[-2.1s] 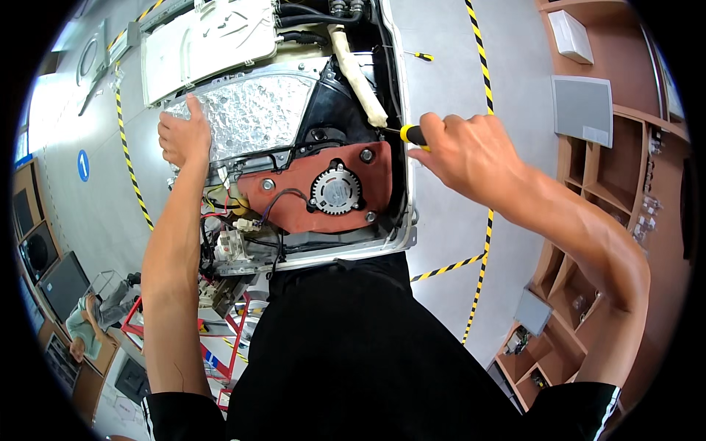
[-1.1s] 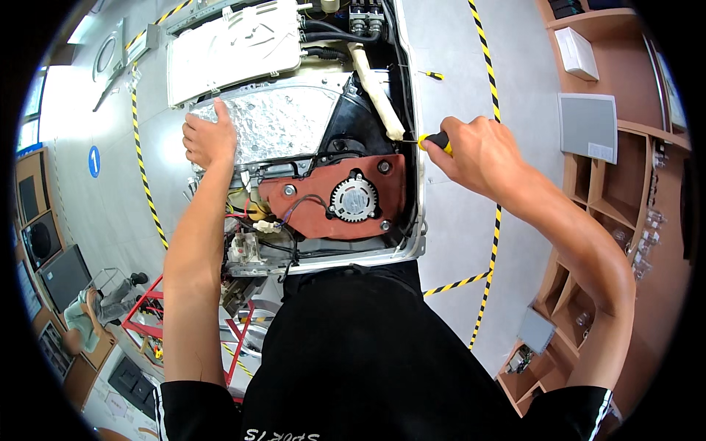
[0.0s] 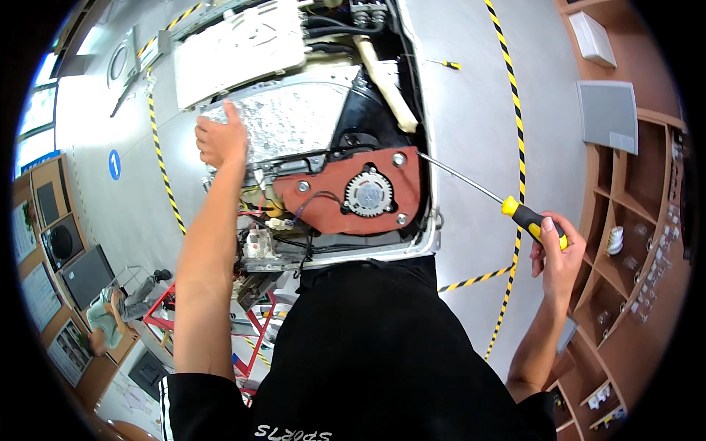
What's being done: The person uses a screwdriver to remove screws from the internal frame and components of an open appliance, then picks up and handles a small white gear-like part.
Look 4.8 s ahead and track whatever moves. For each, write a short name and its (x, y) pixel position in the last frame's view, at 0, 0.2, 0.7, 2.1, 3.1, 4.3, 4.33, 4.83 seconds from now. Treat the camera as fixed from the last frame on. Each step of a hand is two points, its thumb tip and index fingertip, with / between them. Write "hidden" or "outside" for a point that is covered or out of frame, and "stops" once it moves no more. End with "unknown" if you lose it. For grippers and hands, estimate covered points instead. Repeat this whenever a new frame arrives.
long screwdriver with black and yellow handle: (510, 206) (517, 220) (514, 231) (468, 260) (476, 266) (447, 290) stops
left hand: (229, 102)/(198, 119) (225, 101)/(195, 120) (220, 96)/(193, 114) (226, 91)/(194, 112) (241, 43)/(241, 43) (319, 193)/(337, 189) (320, 194)/(338, 190) (325, 197)/(343, 192)
right hand: (544, 218)/(537, 216) (552, 233)/(535, 232) (543, 248)/(522, 249) (491, 284)/(475, 290) (498, 291)/(483, 293) (465, 324)/(473, 296) (464, 324)/(473, 297) (453, 324)/(469, 302)

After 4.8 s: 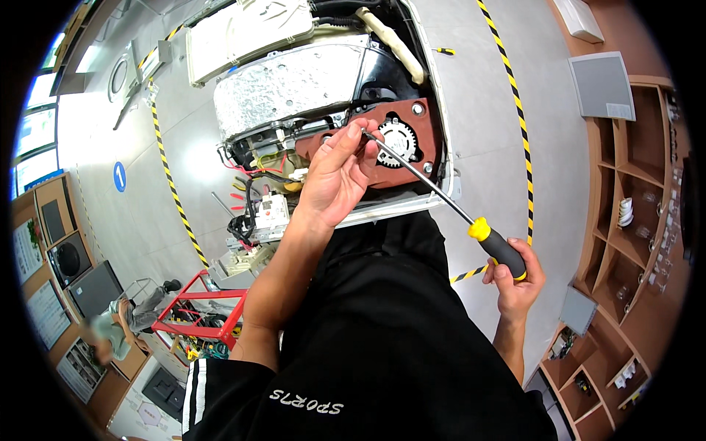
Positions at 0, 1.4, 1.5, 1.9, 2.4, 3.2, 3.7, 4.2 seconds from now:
long screwdriver with black and yellow handle: (478, 229) (485, 216) (498, 218) (532, 220) (508, 218) (487, 214) (484, 211) (478, 213)
small metal screw: (364, 132) (393, 95) (415, 93) (435, 148) (437, 188) (429, 180) stops
left hand: (346, 128)/(364, 122) (293, 114)/(302, 103) (264, 95)/(250, 86) (264, 71)/(224, 70) (247, 68)/(212, 69) (245, 67)/(211, 67) unknown
right hand: (492, 267)/(504, 242) (496, 250)/(496, 220) (507, 251)/(508, 222) (545, 250)/(553, 227) (529, 244)/(532, 222) (506, 239)/(508, 219) (501, 236)/(502, 215) (499, 238)/(497, 217)

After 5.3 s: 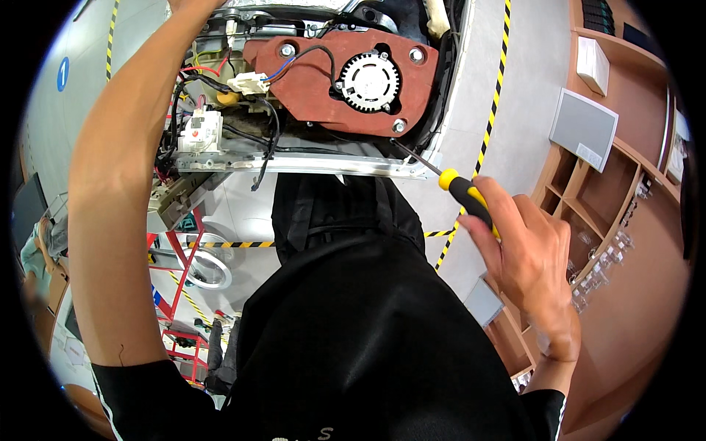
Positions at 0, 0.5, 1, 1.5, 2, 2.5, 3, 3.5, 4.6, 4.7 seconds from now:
right hand: (474, 224)/(480, 193) (477, 226)/(482, 192) (490, 225)/(477, 194) (478, 227)/(487, 185) (474, 228)/(488, 191) (476, 225)/(495, 188) (469, 227)/(486, 198) (473, 217)/(491, 185) (472, 219)/(488, 193) (469, 224)/(490, 200)

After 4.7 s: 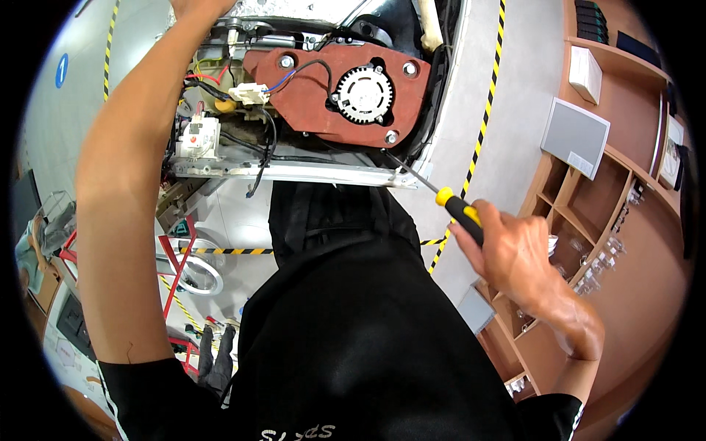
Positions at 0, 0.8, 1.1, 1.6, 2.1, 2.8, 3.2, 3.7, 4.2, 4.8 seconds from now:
long screwdriver with black and yellow handle: (445, 196) (440, 197) (441, 190) (483, 222) (435, 233) (429, 258) (441, 253) (446, 262) (435, 267) (440, 248)
small metal screw: hidden hidden hidden hidden hidden hidden (359, 116) (366, 139) (361, 159) (384, 113)
left hand: outside outside outside outside outside outside (348, 98)/(355, 103) (358, 132)/(362, 129) (359, 155)/(358, 153) (316, 34)/(331, 38)
right hand: (458, 231)/(478, 208) (453, 224)/(453, 200) (457, 209)/(459, 198) (499, 243)/(505, 228) (450, 258)/(450, 244) (432, 286)/(438, 270) (447, 285)/(454, 264) (443, 294)/(460, 275) (435, 296)/(448, 271) (435, 275)/(447, 249)

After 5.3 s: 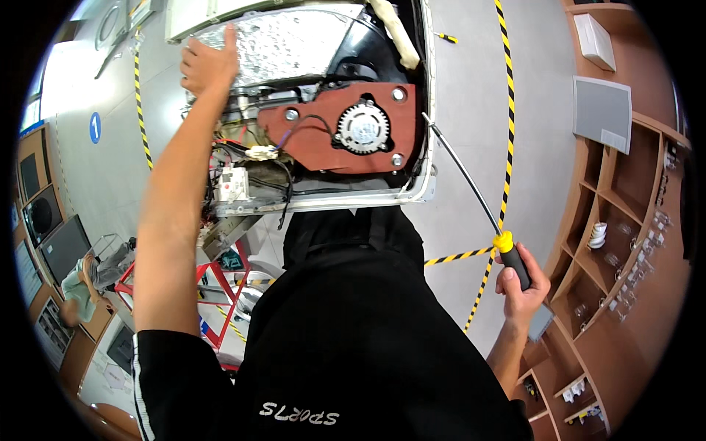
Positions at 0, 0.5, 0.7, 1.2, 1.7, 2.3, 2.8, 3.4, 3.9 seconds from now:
long screwdriver with black and yellow handle: (503, 241) (499, 236) (481, 225) (444, 209) (436, 205) (411, 212) (414, 201) (425, 192) (426, 198)
small metal screw: (425, 116) (423, 174) (432, 175) (414, 169) (412, 168) (409, 170) (411, 172) (404, 172) (401, 171)
left hand: (233, 29)/(188, 41) (216, 25)/(176, 38) stops
right hand: (503, 271)/(514, 245) (511, 261)/(515, 238) (494, 255)/(496, 234) (459, 237)/(459, 218) (448, 232)/(451, 223) (417, 248)/(425, 238) (414, 234)/(418, 228) (433, 227)/(436, 205) (432, 228)/(436, 202)

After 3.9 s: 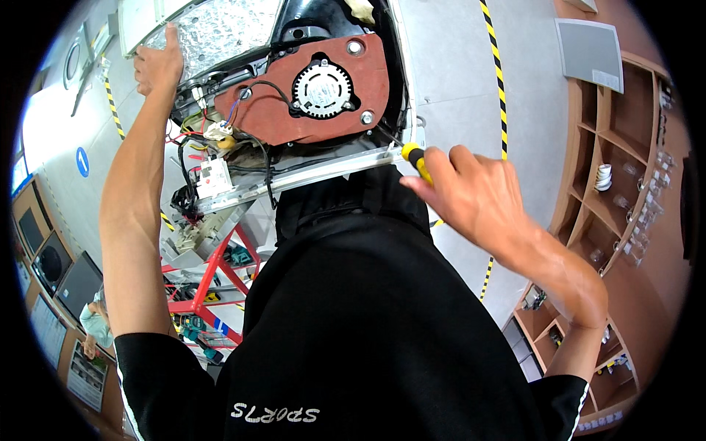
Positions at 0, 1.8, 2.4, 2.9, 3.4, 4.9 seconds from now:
long screwdriver with black and yellow handle: (411, 152) (412, 142) stops
small metal screw: (377, 127) (382, 144) (381, 148) (375, 142) (377, 144) (371, 143)
right hand: (424, 185)/(423, 155) (427, 155)/(435, 144) (437, 161)/(432, 142) (441, 155)/(443, 138) (429, 155)/(435, 132) (426, 158)/(440, 138)

